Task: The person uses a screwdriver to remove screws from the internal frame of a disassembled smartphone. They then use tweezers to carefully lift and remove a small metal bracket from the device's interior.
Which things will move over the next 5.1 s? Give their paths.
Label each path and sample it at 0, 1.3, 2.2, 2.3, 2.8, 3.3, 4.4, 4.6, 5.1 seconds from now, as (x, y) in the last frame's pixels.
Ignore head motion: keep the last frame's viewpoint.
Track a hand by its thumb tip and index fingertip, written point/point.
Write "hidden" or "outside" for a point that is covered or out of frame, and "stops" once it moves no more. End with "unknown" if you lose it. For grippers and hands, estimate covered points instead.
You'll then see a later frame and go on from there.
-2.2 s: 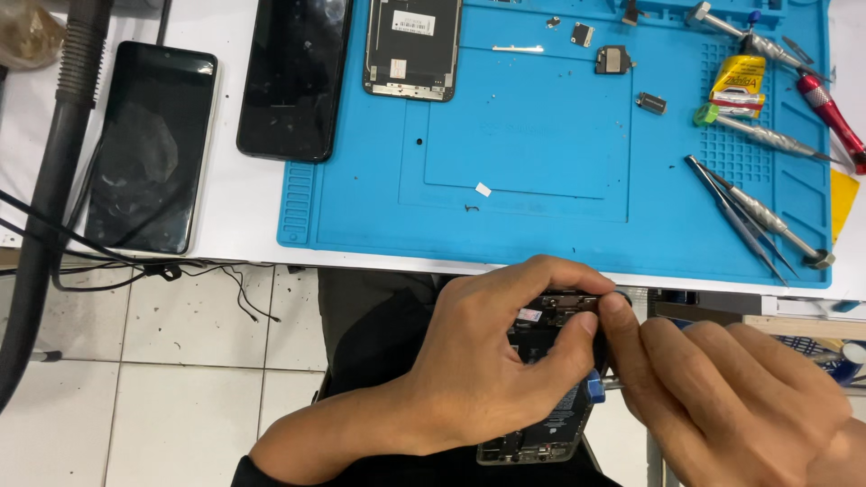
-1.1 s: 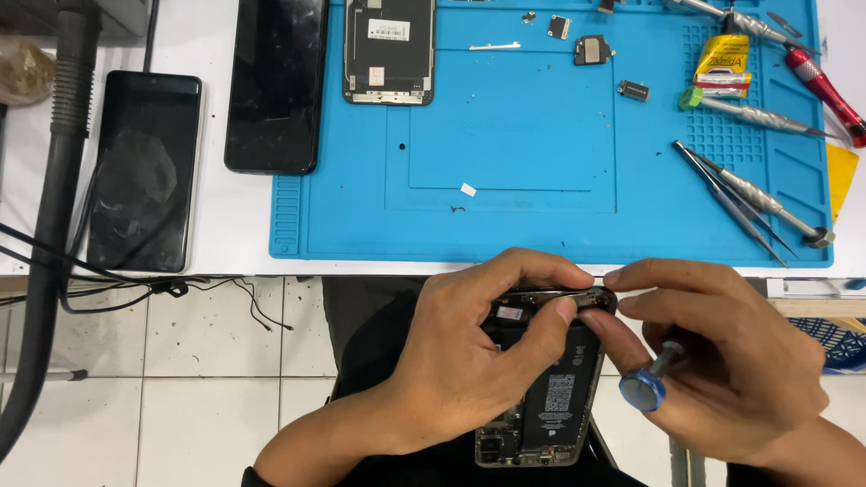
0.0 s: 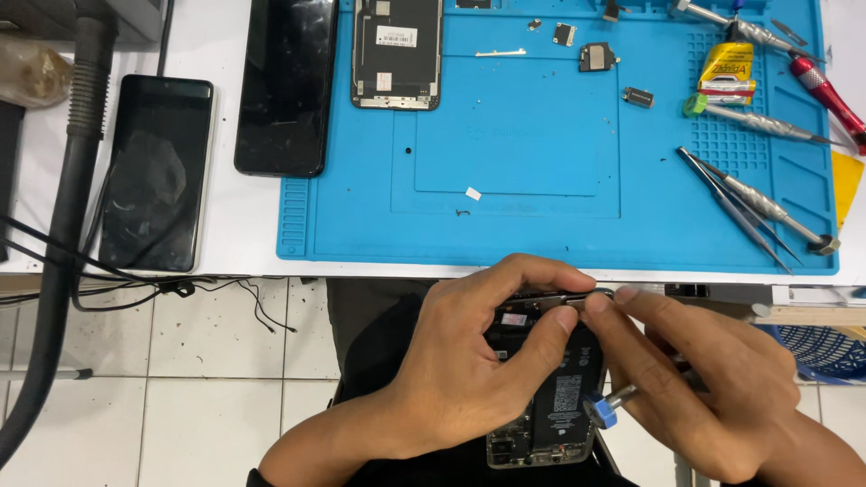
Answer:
opened smartphone with exposed battery: (545, 379) (539, 380) (537, 377) (538, 377) (539, 375) (540, 380) (560, 392) (560, 392) (557, 379)
silver screwdriver with blue cap: (636, 390) (673, 380) (648, 370) (642, 375) (638, 383) (653, 366) (675, 382) (678, 375) (666, 366)
left hand: (566, 309)/(587, 286) (564, 315)/(587, 292) (560, 312)/(583, 286) (562, 315)/(582, 287) (559, 300)/(587, 289) (550, 306)/(568, 298) (574, 329)/(593, 311) (563, 346)/(591, 308) (570, 315)/(585, 297)
right hand: (645, 354)/(598, 314) (623, 329)/(632, 308) (602, 332)/(596, 300) (600, 336)/(597, 302) (620, 315)/(594, 301) (584, 321)/(603, 285) (605, 319)/(615, 305) (608, 315)/(622, 302) (602, 307)/(610, 293)

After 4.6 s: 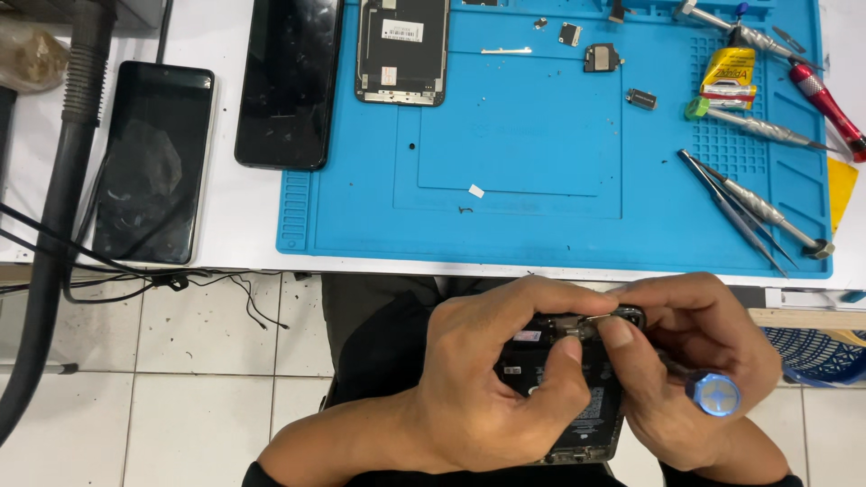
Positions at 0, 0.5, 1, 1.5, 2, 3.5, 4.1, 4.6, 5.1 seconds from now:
opened smartphone with exposed battery: (564, 388) (561, 376) (564, 376) (590, 367) (571, 377) (525, 323) (519, 318) (532, 336) (536, 337)
silver screwdriver with blue cap: (681, 373) (669, 365) (667, 354) (673, 277) (676, 328) outside (562, 227) (581, 217) (580, 219)
left hand: (570, 342)/(600, 305) (577, 311)/(593, 294) (577, 305)/(594, 292) (560, 324)/(569, 207) (582, 295)/(600, 258) (519, 241)/(528, 202) (510, 228)/(528, 204) (565, 245)/(578, 198) (567, 245)/(581, 206)
right hand: (612, 313)/(625, 300) (605, 305)/(614, 292) (594, 296)/(608, 288) (593, 260)/(595, 252) (592, 286)/(599, 271) outside (567, 226)/(588, 219) (667, 235)/(661, 216) (744, 215)/(725, 210)

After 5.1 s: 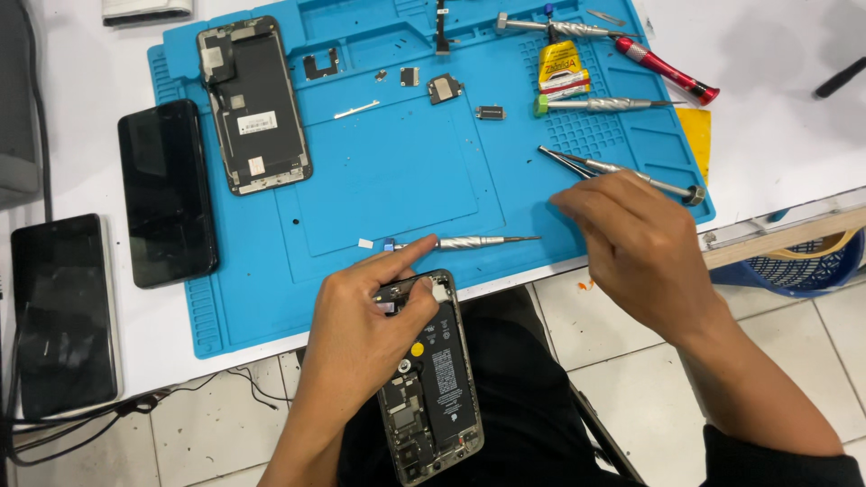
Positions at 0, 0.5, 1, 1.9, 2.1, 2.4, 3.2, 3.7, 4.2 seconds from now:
opened smartphone with exposed battery: (424, 376) (422, 377) (419, 377) (437, 396) (442, 405) (445, 414) (401, 361) (401, 361) (400, 369)
silver screwdriver with green cap: (608, 104) (608, 104) (675, 77) (615, 208) (600, 246) (596, 241) (542, 80) (514, 86) (552, 159)
small white disc: hidden (540, 186) (540, 186) (489, 234) hidden hidden hidden hidden hidden
left hand: (425, 282)/(438, 238) (425, 284)/(438, 240) (422, 284)/(436, 240) (460, 311)/(469, 220) (463, 317)/(461, 209) (471, 327)/(467, 218) (383, 271)/(404, 255) (388, 274)/(407, 256) (390, 277)/(396, 266)
right hand: (578, 203)/(559, 205) (644, 93)/(627, 75) (673, 90)/(685, 68) (591, 218)/(609, 198) (567, 256)/(599, 247) (574, 247)/(604, 235) (518, 85)/(533, 76) (486, 96)/(499, 80) (542, 159)/(553, 143)

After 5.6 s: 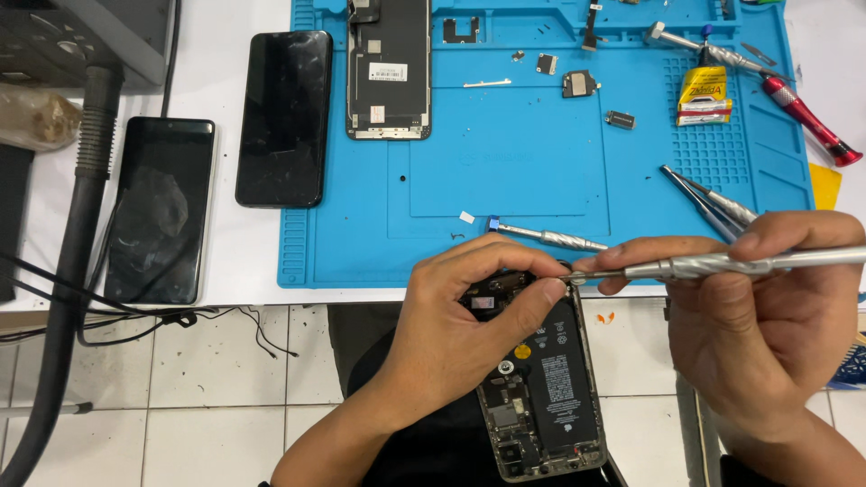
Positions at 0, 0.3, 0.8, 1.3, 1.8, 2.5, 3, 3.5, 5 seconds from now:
silver screwdriver with green cap: (724, 265) (724, 271) (725, 288) (723, 298) (720, 305) (791, 296) (635, 347) (609, 351) (571, 360)
left hand: (557, 282)/(561, 280) (560, 287)/(563, 282) (561, 287)/(563, 286) (559, 287)/(561, 285) (560, 293)/(561, 291) (515, 266)/(551, 275) (524, 279)/(538, 231) (525, 285)/(544, 239) (520, 283)/(535, 247)
right hand: (730, 271)/(749, 255) (729, 278)/(743, 261) (732, 298)/(732, 286) (736, 306)/(767, 300) (724, 310)/(757, 300) outside/(776, 269) (630, 293)/(568, 294) (593, 298)/(556, 298) (563, 335)/(553, 298)

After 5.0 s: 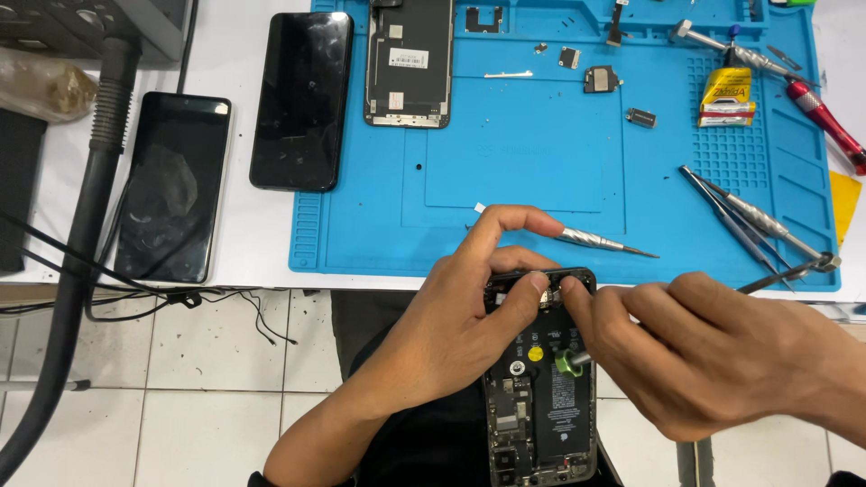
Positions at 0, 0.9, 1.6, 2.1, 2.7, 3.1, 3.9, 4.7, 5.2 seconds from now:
opened smartphone with exposed battery: (540, 377) (542, 379) (543, 371) (538, 371) (543, 354) (545, 367) (557, 390) (555, 397) (553, 379)
silver screwdriver with green cap: (587, 357) (585, 364) (570, 328) (586, 306) (667, 285) (649, 358) (645, 397) (658, 400) (717, 319)
left hand: (542, 276)/(558, 241) (547, 279)/(566, 246) (557, 278)/(573, 242) (534, 268)/(558, 238) (546, 278)/(567, 280) (563, 305)/(565, 298) (566, 318)/(565, 322) (581, 326)/(571, 332) (547, 303)/(573, 278)
right hand: (580, 331)/(572, 294) (588, 340)/(574, 304) (594, 303)/(576, 299) (628, 282)/(587, 290) (603, 298)/(602, 281) (629, 315)/(590, 314) (641, 374)/(592, 329) (638, 381)/(596, 332) (643, 322)/(646, 329)

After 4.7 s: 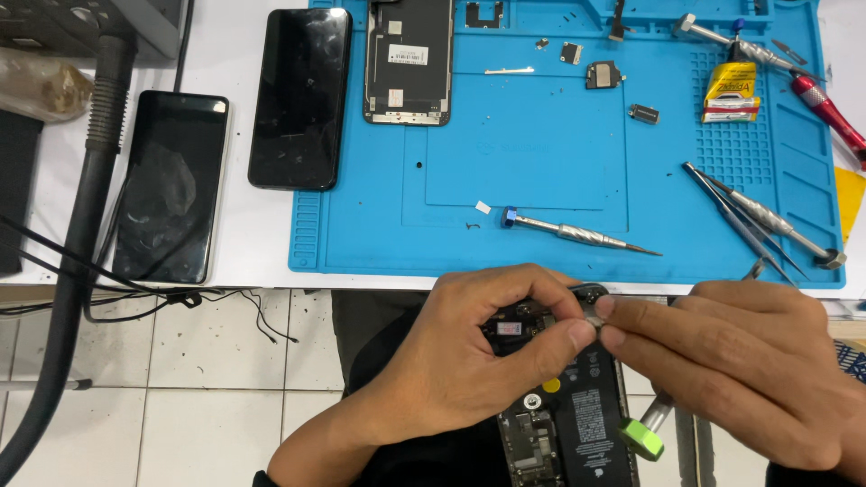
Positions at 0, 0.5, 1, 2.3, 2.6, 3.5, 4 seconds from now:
opened smartphone with exposed battery: (562, 399) (560, 381) (566, 369) (568, 367) (565, 371) (550, 400) (546, 407)
silver screwdriver with green cap: (666, 402) (725, 319) (674, 344) (675, 362) (680, 369) (680, 366) (658, 391)
left hand: (589, 327)/(578, 333) (554, 304)/(580, 278) (562, 301)/(587, 259) (562, 283)/(566, 246) (566, 288)/(575, 281) (574, 326)/(596, 298) (571, 334)/(592, 306)
right hand: (645, 382)/(602, 332) (650, 322)/(653, 330) (607, 345)/(612, 355) (610, 352)/(611, 361) (611, 364)/(615, 370) (647, 341)/(606, 328) (643, 379)/(600, 325)

